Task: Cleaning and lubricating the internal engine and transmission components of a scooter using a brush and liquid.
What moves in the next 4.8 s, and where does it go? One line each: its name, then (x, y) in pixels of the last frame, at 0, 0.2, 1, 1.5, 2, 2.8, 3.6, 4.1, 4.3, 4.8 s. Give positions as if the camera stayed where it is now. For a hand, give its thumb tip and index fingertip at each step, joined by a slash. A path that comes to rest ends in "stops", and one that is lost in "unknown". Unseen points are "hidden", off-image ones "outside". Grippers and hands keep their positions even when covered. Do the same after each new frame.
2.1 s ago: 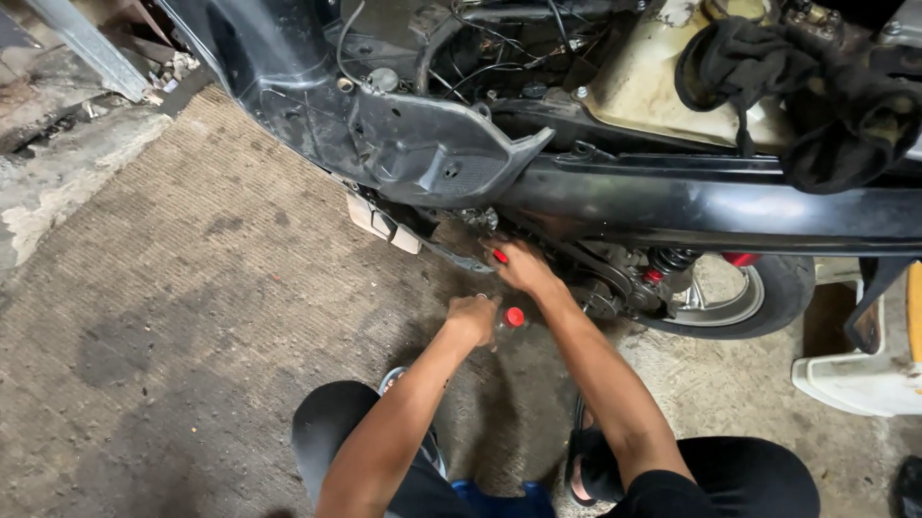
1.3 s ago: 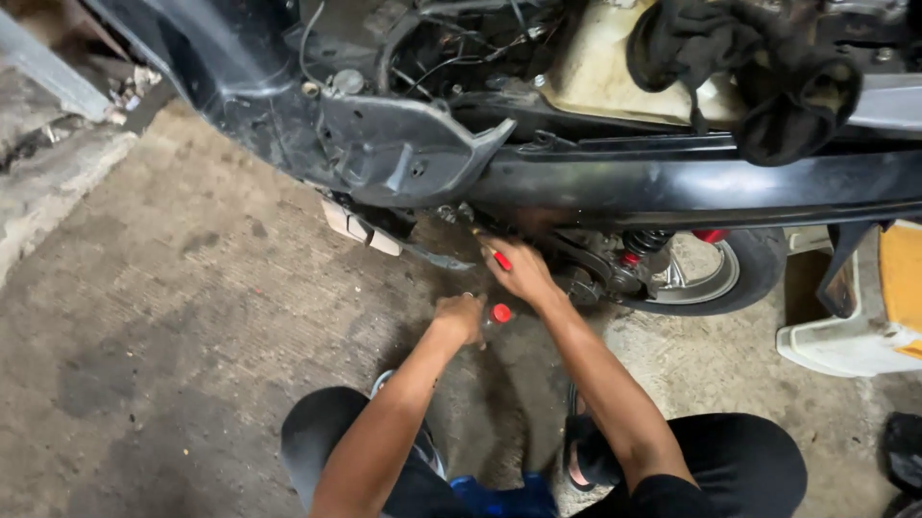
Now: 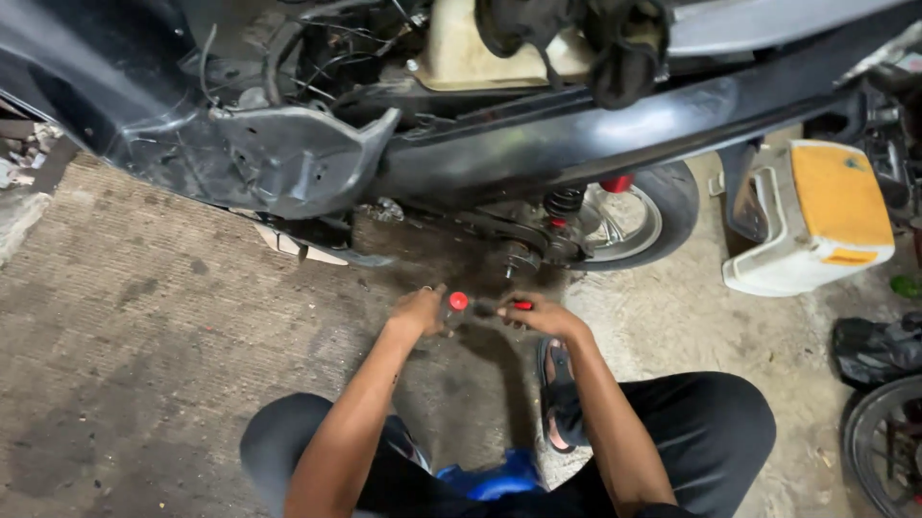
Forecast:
paintbrush with red-tipped wooden handle: (500, 307) (514, 323) (487, 347) (491, 331) (500, 319) stops
small clear bottle with red cap: (454, 309) (459, 317) (448, 339) (447, 341) (440, 350) (442, 333) (437, 334) (441, 335) (442, 336) (449, 339)
left hand: (441, 326)/(443, 287) (447, 335)/(449, 294) (457, 353)/(445, 323) (462, 353)/(443, 317) (446, 358)/(439, 323) (442, 346)/(440, 314) (450, 338)/(428, 305) (457, 335)/(438, 296) (510, 327)/(501, 291) outside
right hand: (498, 312)/(501, 310) (501, 329)/(507, 320) (495, 369)/(483, 358) (491, 330)/(489, 327) (505, 322)/(500, 322) (503, 327)/(500, 326) (508, 329)/(505, 328) (508, 328)/(503, 327) stops

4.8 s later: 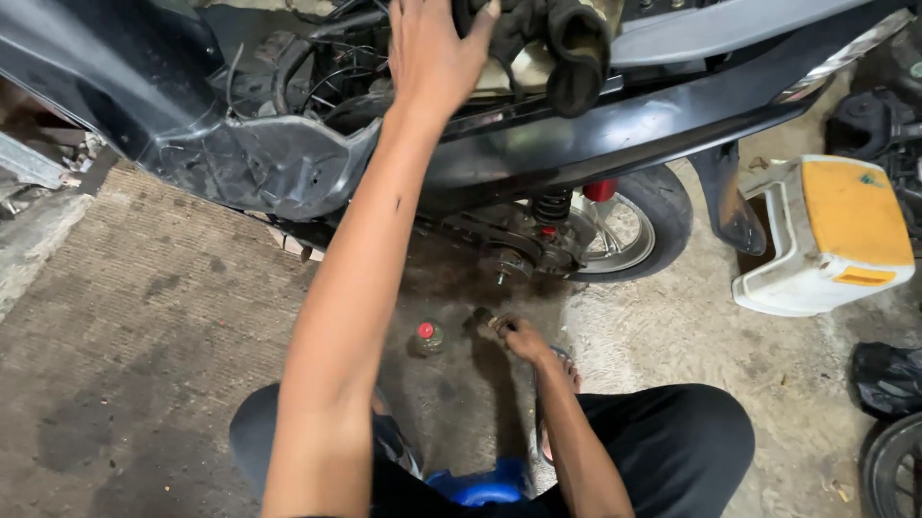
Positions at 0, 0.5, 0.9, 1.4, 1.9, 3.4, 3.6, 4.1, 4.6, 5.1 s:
paintbrush with red-tipped wooden handle: (498, 327) (493, 324) (471, 315) (418, 280) (370, 269) (381, 286) (356, 286) (349, 293) stops
dark cloth rag: (540, 36) (476, 59) (280, 289) (454, 360) (434, 315) (488, 303) (538, 258) (525, 231) (529, 237) (493, 225)
left hand: (489, 12)/outside (367, 44)/(346, 17) (256, 219)/(245, 200) (462, 313)/(466, 294) (425, 274)/(424, 259) (430, 304)/(419, 283) (406, 297)/(398, 279) (397, 304)/(391, 285) stops
right hand: (498, 326)/(494, 328) (495, 327)/(494, 325) (492, 319)/(483, 321) (469, 298)/(463, 292) (454, 332)/(464, 318) (500, 285)/(517, 274) (530, 244)/(543, 235) (506, 240)/(517, 217) (505, 243)/(512, 239) (474, 230)/(482, 226)

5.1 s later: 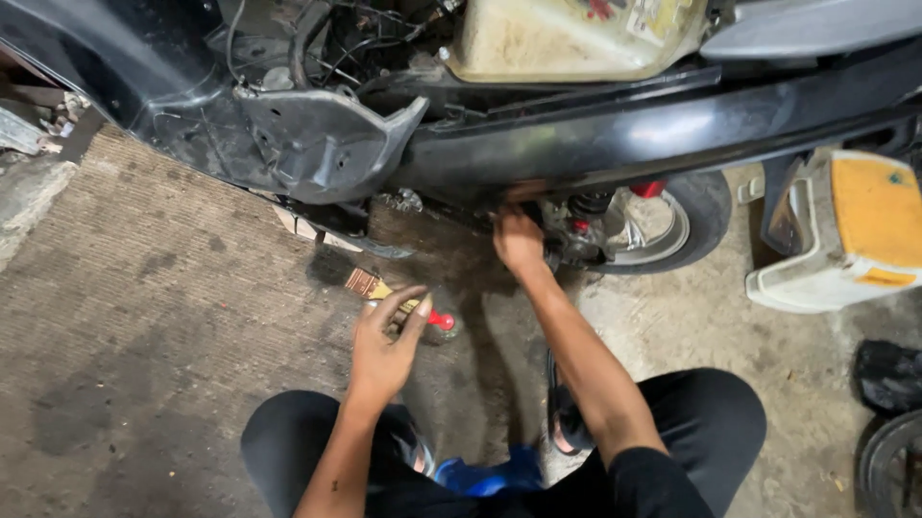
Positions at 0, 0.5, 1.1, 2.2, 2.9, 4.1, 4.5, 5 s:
paintbrush with red-tipped wooden handle: (379, 289) (356, 295) (424, 308) (444, 283) (433, 294) (426, 300) (437, 305) (445, 307)
dark cloth rag: (513, 213) (526, 215) (533, 210) (508, 210) (467, 205) (506, 213) (477, 216) (542, 259)
left hand: (428, 302)/(425, 282) (405, 304)/(403, 288) (443, 340)/(445, 340) (453, 319)/(445, 319) (436, 327)/(429, 324) (431, 338)/(423, 331) (439, 337)/(429, 332) (449, 341)/(436, 338)
right hand: (493, 217)/(500, 213) (512, 213)/(517, 208) (510, 214)/(523, 210) (489, 209)/(500, 215) (459, 187)/(463, 201) (492, 250)/(496, 215) (472, 236)/(471, 207) (546, 265)/(555, 249)

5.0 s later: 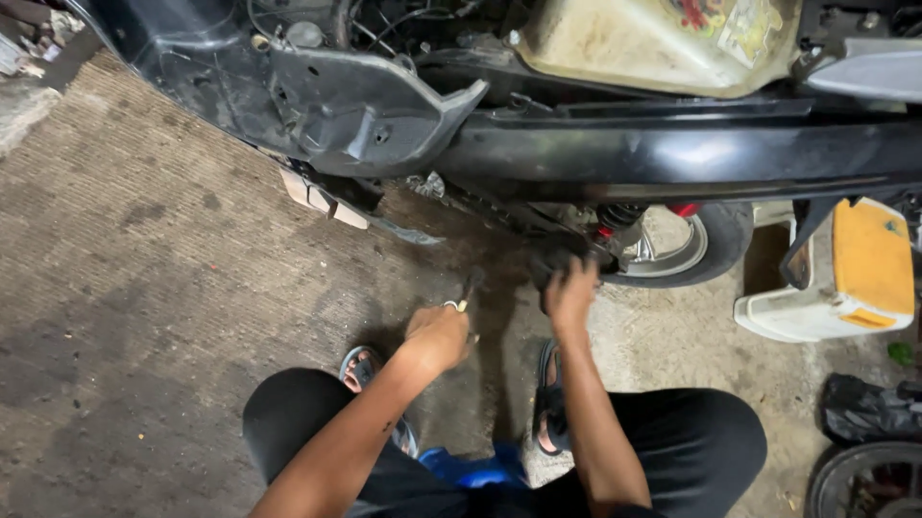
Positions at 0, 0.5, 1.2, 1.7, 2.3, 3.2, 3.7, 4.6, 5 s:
dark cloth rag: (558, 265) (526, 272) (561, 272) (543, 248) (553, 288) (504, 282) (547, 299) (568, 277) (564, 279)
right hand: (561, 272)/(572, 257) (556, 266)/(561, 251) (543, 258)/(551, 259) (503, 256)/(508, 245) (573, 271)/(581, 270) (538, 258)/(540, 265) (579, 270)/(577, 278) (582, 271)/(589, 273) (567, 269)/(575, 265)

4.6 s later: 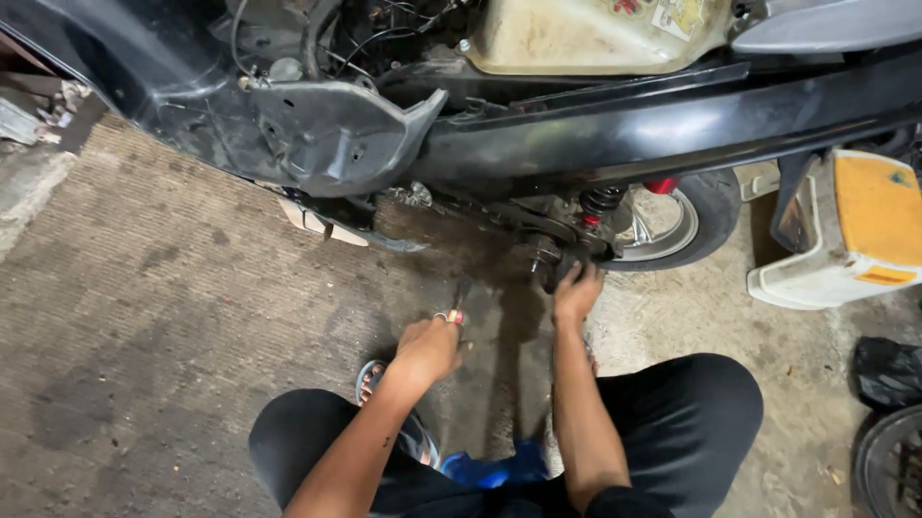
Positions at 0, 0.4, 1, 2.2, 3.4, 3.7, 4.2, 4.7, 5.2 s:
paintbrush with red-tipped wooden handle: (455, 312) (457, 313) (457, 315) (455, 314) (464, 262) (454, 260) (459, 260) (498, 270) (493, 272)
dark cloth rag: (566, 268) (560, 270) (539, 282) (525, 282) (513, 305) (509, 282) (530, 307) (530, 324) (525, 280)
left hand: (454, 350)/(443, 341) (455, 348)/(446, 342) (457, 349)/(447, 345) (459, 355)/(445, 346) (478, 297)/(483, 284) (469, 292)/(475, 286) (484, 314)/(484, 275) (506, 333)/(518, 272) (501, 317)/(515, 290)
right hand: (579, 260)/(586, 261) (561, 260)/(569, 255) (570, 259)/(545, 258) (544, 256)/(545, 250) (534, 305)/(536, 289) (556, 281)/(555, 263) (533, 307)/(535, 303) (525, 300)/(524, 304) (539, 276)/(550, 251)

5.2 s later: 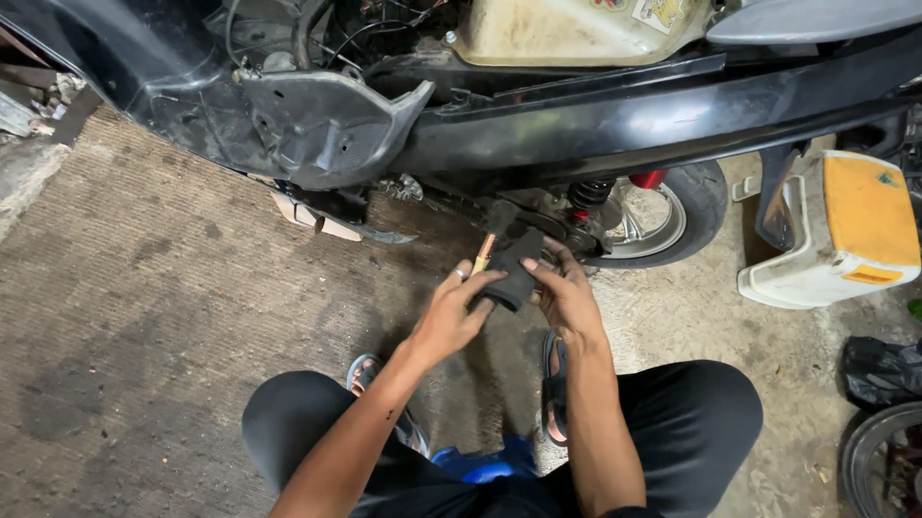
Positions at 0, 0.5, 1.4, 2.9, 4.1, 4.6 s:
paintbrush with red-tipped wooden handle: (481, 259) (472, 261) (491, 269) (463, 264) (438, 260) (434, 267)
dark cloth rag: (513, 268) (498, 287) (490, 315) (496, 297) (511, 290) (502, 292)
left hand: (489, 304)/(503, 276) (496, 286)/(490, 295) (503, 284)/(494, 315) (485, 310)/(484, 303) (480, 278)/(462, 256) (492, 291)/(448, 248)
right hand: (527, 263)/(538, 240) (501, 291)/(508, 261) (514, 289)/(519, 283) (525, 280)/(521, 277) (541, 279)/(542, 244) (514, 295)/(518, 260)

